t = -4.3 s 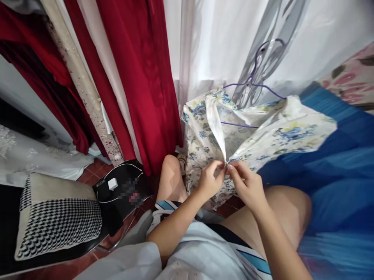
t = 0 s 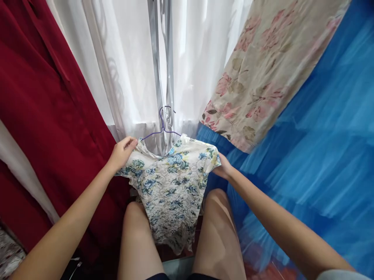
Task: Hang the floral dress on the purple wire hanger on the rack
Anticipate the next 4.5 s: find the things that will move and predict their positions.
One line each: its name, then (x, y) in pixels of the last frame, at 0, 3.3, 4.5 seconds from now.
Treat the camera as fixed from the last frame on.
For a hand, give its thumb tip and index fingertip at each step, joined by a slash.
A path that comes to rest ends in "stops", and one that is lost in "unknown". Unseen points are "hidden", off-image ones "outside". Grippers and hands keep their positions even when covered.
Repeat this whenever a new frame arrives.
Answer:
white floral dress: (171, 187) (170, 186) (176, 182)
left hand: (137, 144)/(138, 146) (153, 215)/(149, 203) (181, 223)/(183, 225)

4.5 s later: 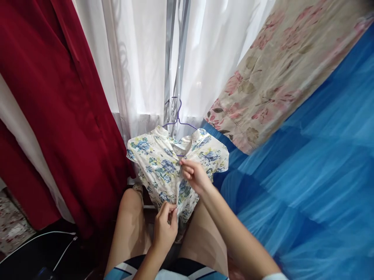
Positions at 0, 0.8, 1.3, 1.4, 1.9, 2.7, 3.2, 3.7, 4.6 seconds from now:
white floral dress: (175, 173) (179, 173) (177, 177) (181, 172) (189, 173) (191, 181) (195, 203) (167, 192) (164, 175)
left hand: (175, 211)/(177, 214) (173, 205)/(180, 201) (176, 132)/(177, 136) (157, 124)/(158, 128) (157, 162)/(154, 164) (179, 165)/(189, 159) (184, 200)/(183, 195) (132, 164)/(132, 167) (135, 143)/(135, 144)
right hand: (182, 160)/(182, 165) (184, 138)/(186, 143) (182, 145)/(187, 152) (182, 151)/(186, 158) (203, 164)/(204, 170) (183, 187)/(177, 171) (195, 197)/(193, 191) (192, 158)/(190, 145) (188, 157)/(188, 161)

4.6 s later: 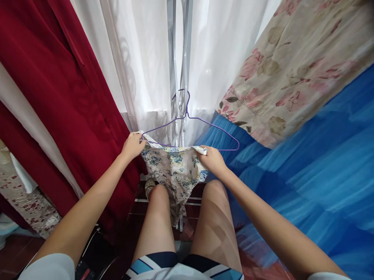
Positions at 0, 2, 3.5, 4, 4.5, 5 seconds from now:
white floral dress: (174, 173) (186, 173) hidden hidden (170, 176) (173, 178)
purple wire hanger: (188, 128) (188, 128) hidden hidden (175, 131) (175, 131)
left hand: (144, 141)/(144, 143) (160, 131)/(160, 127) unknown

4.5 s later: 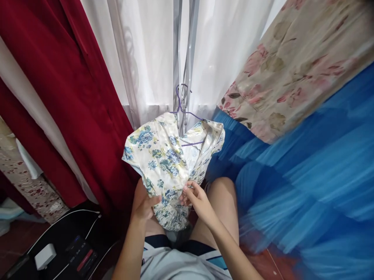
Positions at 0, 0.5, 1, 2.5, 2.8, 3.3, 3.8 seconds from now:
white floral dress: (171, 167) (173, 170) (177, 165) (186, 161) (197, 183) (181, 207) (200, 179)
left hand: (167, 193)/(167, 183) (156, 190)/(151, 184) (175, 195)/(173, 201) unknown
right hand: (185, 187)/(185, 190) (183, 198)/(184, 205) (180, 161)/(178, 166) (191, 154)/(192, 158) (204, 172)/(207, 180) (185, 188)/(183, 195) (226, 131)/(230, 140)

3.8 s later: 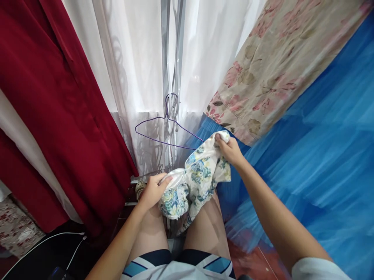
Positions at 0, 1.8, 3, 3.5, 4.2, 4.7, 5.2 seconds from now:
white floral dress: (194, 183) (168, 169) (124, 201) (170, 165) (176, 170) (176, 169) (187, 165)
purple wire hanger: (168, 128) (168, 128) (151, 144) (180, 114) (183, 125) stops
left hand: (172, 179)/(169, 186) (139, 124)/(138, 128) (174, 139)/(175, 141) (135, 154)/(147, 149) (163, 193)/(161, 181) (162, 194)/(154, 182) (182, 192)/(183, 195)
right hand: (214, 136)/(218, 144) (211, 137)/(199, 143) (174, 173)/(183, 137) (202, 144)/(204, 118) (179, 182)/(179, 189) (184, 181)/(183, 191) (185, 184)/(182, 194)

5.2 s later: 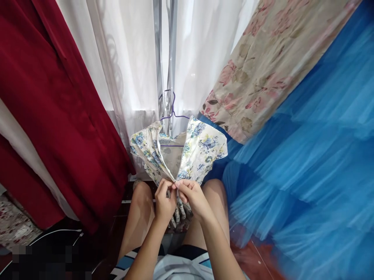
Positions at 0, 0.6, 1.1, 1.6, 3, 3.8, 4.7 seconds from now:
white floral dress: (180, 162) (168, 163) (171, 165) (184, 161) (169, 182) (167, 166) (159, 169)
left hand: (175, 188)/(176, 191) (174, 184)/(173, 176) (165, 126)/(168, 127) (151, 153)/(151, 155) (135, 172)/(135, 169) (128, 136)/(135, 133) (117, 136)/(124, 131)
right hand: (176, 180)/(174, 189) (175, 128)/(173, 135) (176, 142)/(178, 149) (197, 152)/(195, 156) (189, 144)/(188, 142) (184, 150)/(187, 154) (184, 152)/(186, 156)

